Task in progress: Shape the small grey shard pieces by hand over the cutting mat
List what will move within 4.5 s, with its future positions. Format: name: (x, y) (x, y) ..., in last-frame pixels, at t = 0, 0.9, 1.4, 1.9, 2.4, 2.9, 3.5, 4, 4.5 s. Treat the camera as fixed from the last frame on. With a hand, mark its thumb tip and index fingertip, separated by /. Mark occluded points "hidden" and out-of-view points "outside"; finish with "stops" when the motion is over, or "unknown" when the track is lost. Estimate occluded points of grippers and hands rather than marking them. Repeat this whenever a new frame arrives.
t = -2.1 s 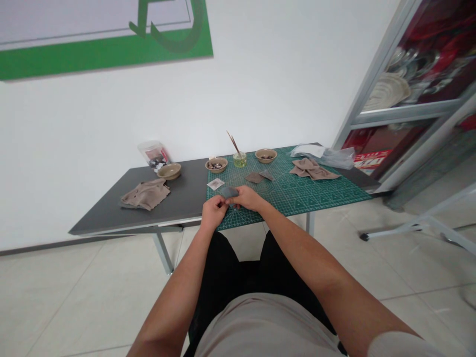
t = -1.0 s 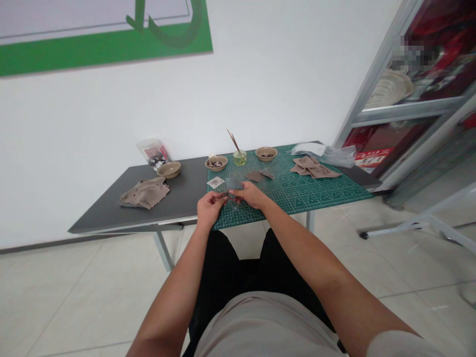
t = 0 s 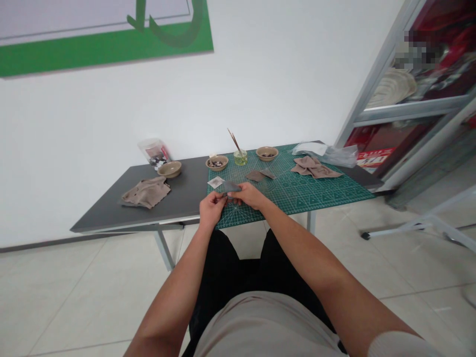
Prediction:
grey sandpaper piece: (231, 187) (229, 187) (233, 187) (240, 182) (236, 186) (232, 190) stops
left hand: (226, 197)/(224, 202) (227, 200)/(226, 204) (226, 199)/(227, 201) (225, 195)/(224, 191) (227, 197)/(226, 196) (226, 199)/(224, 203) stops
right hand: (226, 195)/(230, 197) (226, 192)/(229, 196) (227, 188)/(230, 194) (234, 184)/(236, 186) (229, 192)/(229, 191) (225, 197)/(232, 200) stops

